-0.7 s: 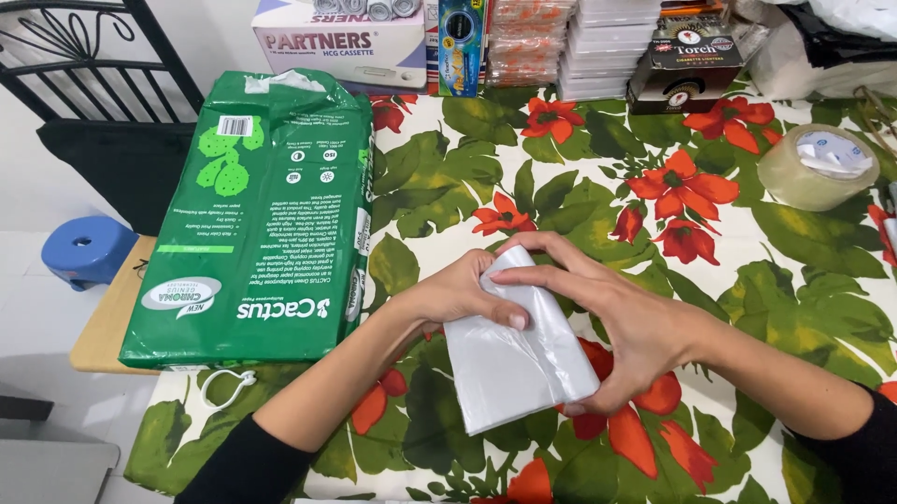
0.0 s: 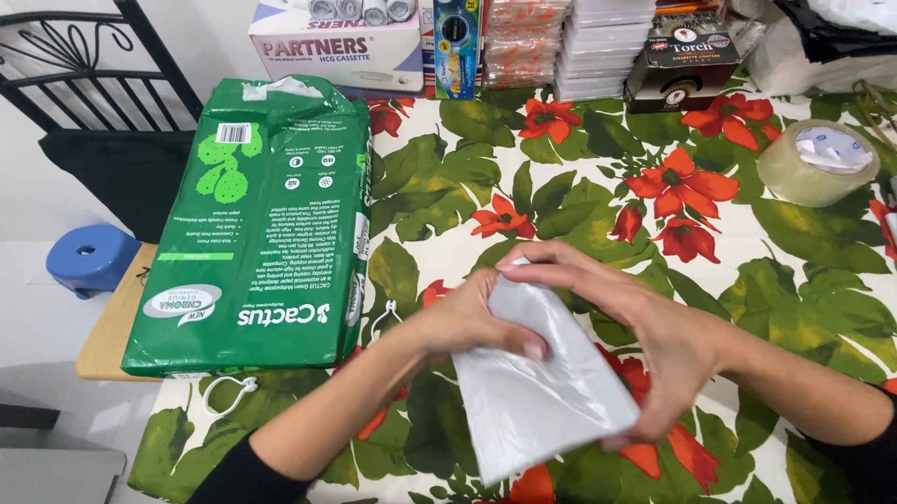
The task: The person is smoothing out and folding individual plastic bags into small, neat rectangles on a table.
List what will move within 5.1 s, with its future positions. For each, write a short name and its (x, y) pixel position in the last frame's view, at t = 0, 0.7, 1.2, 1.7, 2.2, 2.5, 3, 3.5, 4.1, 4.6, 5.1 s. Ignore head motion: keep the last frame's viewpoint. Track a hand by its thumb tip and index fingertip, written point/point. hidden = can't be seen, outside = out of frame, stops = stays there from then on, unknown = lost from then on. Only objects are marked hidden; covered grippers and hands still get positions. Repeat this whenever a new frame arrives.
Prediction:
translucent white folded plastic bag: (540, 375) (531, 300) (532, 298) (523, 288) (530, 279) (533, 276) (530, 293) (572, 300) (566, 292) (569, 295) (560, 303)
left hand: (538, 350)/(547, 324) (542, 296)/(529, 277) (547, 299)/(539, 280) (534, 295)/(525, 275) (517, 257)/(516, 250) (532, 276)/(530, 258) (533, 325)/(516, 283) (547, 315)/(543, 285) (535, 321)/(526, 314) (551, 308)/(537, 290) (557, 308)/(538, 296)
right hand: (600, 441)/(512, 282) (552, 284)/(522, 235) (557, 281)/(533, 265) (541, 269)/(533, 268) (547, 260)/(550, 260) (538, 283)/(539, 266) (538, 306)/(538, 290) (590, 312)/(585, 300) (646, 278)/(660, 259) (583, 305)/(581, 298) (571, 313)/(558, 292)

